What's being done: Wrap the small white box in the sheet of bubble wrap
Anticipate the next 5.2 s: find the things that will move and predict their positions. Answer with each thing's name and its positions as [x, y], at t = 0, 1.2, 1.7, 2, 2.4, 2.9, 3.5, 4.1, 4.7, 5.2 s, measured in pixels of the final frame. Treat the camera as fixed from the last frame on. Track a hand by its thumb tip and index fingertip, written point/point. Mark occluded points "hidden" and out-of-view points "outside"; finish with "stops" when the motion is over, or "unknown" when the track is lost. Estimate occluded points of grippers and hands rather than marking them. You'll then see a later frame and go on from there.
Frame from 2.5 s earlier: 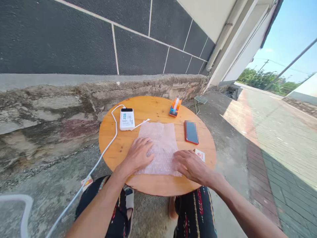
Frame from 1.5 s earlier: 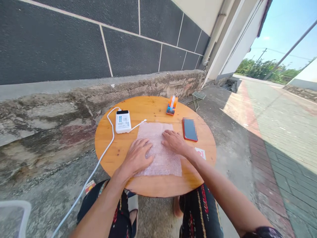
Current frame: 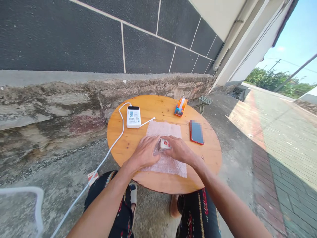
sheet of bubble wrap: [164, 147] [167, 146] [167, 145] [168, 146] [169, 146] [170, 145] [170, 145] [169, 146] [173, 145] [173, 145]
small white box: [165, 143] [168, 155] stops
left hand: [159, 155]/[163, 137] [164, 150]/[169, 148] [165, 152]/[164, 152] [162, 150]/[164, 153] [162, 150]/[164, 152] [162, 151]/[163, 153] [164, 148]/[163, 151] [153, 155]/[146, 162] [163, 152]/[156, 154] [162, 152]/[156, 147]
right hand: [166, 150]/[162, 137] [178, 156]/[177, 160] [176, 152]/[173, 154] [175, 152]/[173, 153] [174, 151]/[174, 153] [179, 167]/[173, 165] [171, 163]/[167, 160] [173, 161]/[168, 160] stops

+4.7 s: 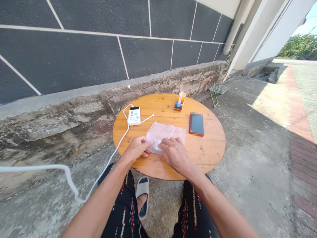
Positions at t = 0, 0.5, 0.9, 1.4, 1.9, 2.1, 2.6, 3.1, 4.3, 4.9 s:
left hand: [154, 142]/[150, 145] [153, 143]/[151, 140] [156, 142]/[153, 146] [156, 144]/[158, 144] [155, 150]/[161, 145] [157, 147]/[163, 146] [156, 148]/[160, 151] [155, 149]/[160, 151] [162, 149]/[162, 152] [160, 150]/[164, 150]
right hand: [164, 150]/[161, 149] [164, 150]/[161, 149] [164, 150]/[160, 149] [163, 150]/[160, 149] [165, 149]/[160, 141] [165, 150]/[160, 142] [182, 150]/[182, 146] [172, 149]/[174, 152] [169, 144]/[171, 142] [163, 142]/[166, 135]

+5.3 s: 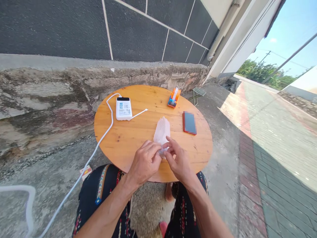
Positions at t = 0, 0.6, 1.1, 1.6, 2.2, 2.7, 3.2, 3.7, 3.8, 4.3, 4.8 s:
sheet of bubble wrap: [162, 135] [163, 135] [166, 136] [169, 135] [165, 137] [166, 137] [166, 137] [166, 141] [167, 142] [165, 143] [165, 144]
left hand: [158, 152]/[165, 150] [161, 147]/[164, 145] [160, 147]/[164, 139] [162, 145]/[163, 148] [161, 146]/[168, 143] [161, 147]/[167, 145] [161, 148]/[166, 139] [163, 152]/[166, 155] [163, 152]/[166, 156] [160, 143]/[169, 143] [157, 149]/[164, 143]
right hand: [166, 152]/[165, 138] [169, 153]/[167, 135] [174, 125]/[169, 117] [179, 122]/[175, 121] [168, 125]/[163, 120] [173, 142]/[168, 141] [169, 152]/[164, 146] [168, 161]/[165, 151] [168, 162]/[165, 151] [168, 160]/[165, 151] [168, 158]/[166, 152]

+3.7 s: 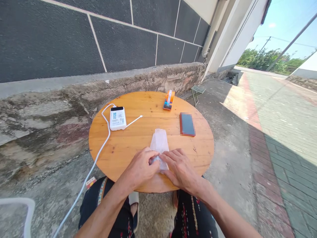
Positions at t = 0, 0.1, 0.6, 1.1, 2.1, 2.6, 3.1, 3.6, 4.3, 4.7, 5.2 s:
left hand: [156, 160]/[159, 163] [155, 160]/[159, 165] [152, 151]/[162, 149] [150, 157]/[158, 150] [153, 162]/[156, 161] [156, 162]/[159, 165] [155, 162]/[159, 165] [152, 162]/[158, 160] [151, 155]/[161, 151] [149, 151]/[160, 147] [152, 158]/[157, 145]
right hand: [162, 170]/[158, 159] [162, 170]/[158, 159] [161, 168]/[158, 159] [161, 166]/[159, 160] [162, 171]/[160, 158] [165, 167]/[159, 161] [162, 170]/[159, 163] [164, 172]/[159, 164] [161, 166]/[160, 161] [159, 155]/[159, 153] [156, 165]/[155, 152]

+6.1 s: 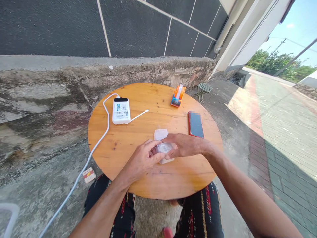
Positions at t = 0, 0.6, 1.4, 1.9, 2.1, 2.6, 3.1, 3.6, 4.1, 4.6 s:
sheet of bubble wrap: [163, 145] [166, 149] [165, 154] [166, 155] [166, 155] [167, 158] [167, 158] [166, 157] [164, 155] [167, 157]
small white box: [164, 149] [166, 152] [167, 156] [166, 156] [166, 156] [167, 159] [167, 159] [167, 156] [164, 154] [169, 156]
left hand: [163, 153]/[165, 144] [161, 148]/[162, 142] [164, 160]/[167, 149] [163, 160]/[164, 148] [163, 160]/[165, 149] [164, 163]/[167, 151] [164, 163]/[167, 151] [165, 160]/[166, 147] [167, 159]/[164, 141] [167, 159]/[165, 143]
right hand: [165, 157]/[160, 144] [165, 149]/[163, 149] [173, 145]/[173, 146] [171, 146]/[169, 140] [168, 145]/[167, 139] [174, 149]/[172, 139] [172, 142]/[171, 136] [171, 146]/[169, 143] [172, 154]/[166, 154] [183, 167]/[176, 157]

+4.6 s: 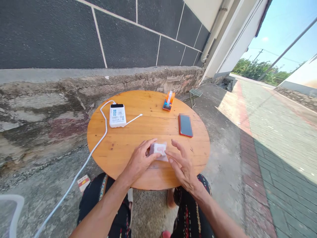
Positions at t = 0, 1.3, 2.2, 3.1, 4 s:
sheet of bubble wrap: [159, 151] [158, 149] [160, 146] [159, 145] [161, 145]
small white box: [160, 150] [159, 149] [160, 144] [159, 144] [161, 143]
smartphone in red case: [185, 125] [185, 125] [185, 124] [182, 119] [182, 119]
left hand: [158, 152]/[157, 140] [152, 155]/[152, 137] [154, 151]/[150, 134] [152, 149]/[157, 144] [154, 151]/[161, 144]
right hand: [172, 159]/[166, 150] [164, 156]/[169, 137] [182, 132]/[189, 125] [163, 143]/[161, 146] [165, 130]/[164, 132]

